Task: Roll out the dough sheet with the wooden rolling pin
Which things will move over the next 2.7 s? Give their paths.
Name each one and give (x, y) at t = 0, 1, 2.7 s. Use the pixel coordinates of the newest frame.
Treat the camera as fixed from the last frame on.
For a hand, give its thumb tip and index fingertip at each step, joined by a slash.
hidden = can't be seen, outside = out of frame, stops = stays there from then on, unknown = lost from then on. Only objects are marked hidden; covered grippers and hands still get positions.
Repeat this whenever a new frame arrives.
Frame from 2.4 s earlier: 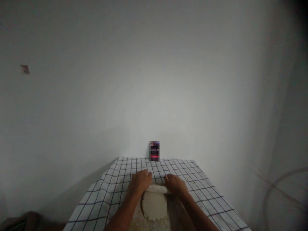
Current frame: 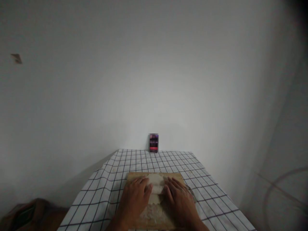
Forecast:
wooden rolling pin: (157, 190) (158, 190) (158, 183)
left hand: (149, 187)/(151, 183) (149, 187)/(150, 184) (148, 176)/(148, 177)
right hand: (166, 189)/(162, 185) (167, 185)/(164, 188) (168, 177)/(165, 179)

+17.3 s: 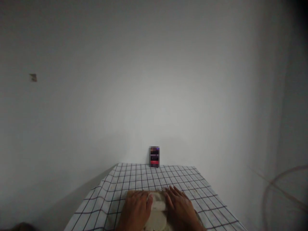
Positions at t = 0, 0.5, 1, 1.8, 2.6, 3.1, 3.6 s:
wooden rolling pin: hidden (157, 196) (159, 205) (157, 230) (155, 209) (157, 220) (157, 206)

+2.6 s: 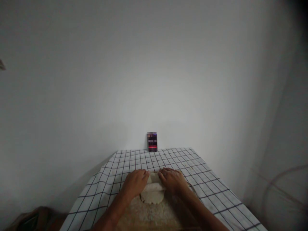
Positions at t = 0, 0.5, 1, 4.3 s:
wooden rolling pin: (154, 187) (156, 196) (155, 185) (155, 180)
left hand: (147, 175)/(148, 177) (149, 184)/(150, 181) (148, 171)/(147, 174) (148, 166)/(147, 171)
right hand: (160, 176)/(159, 178) (163, 190)/(162, 185) unknown

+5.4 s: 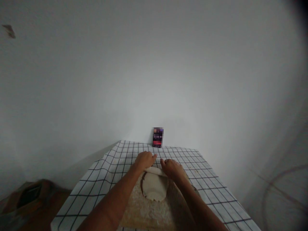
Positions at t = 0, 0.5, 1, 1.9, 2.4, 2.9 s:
wooden rolling pin: (156, 171) (156, 171) (156, 174) (159, 178) (157, 172) (157, 170)
left hand: (157, 154)/(152, 160) (156, 156)/(151, 161) (152, 162)/(150, 163) (149, 172)/(152, 172) (151, 158)/(150, 160) (151, 154)/(149, 157)
right hand: (162, 159)/(164, 168) (160, 160)/(163, 167) (163, 169)/(163, 170) (169, 171)/(168, 176) (166, 160)/(166, 166) (166, 159)/(167, 164)

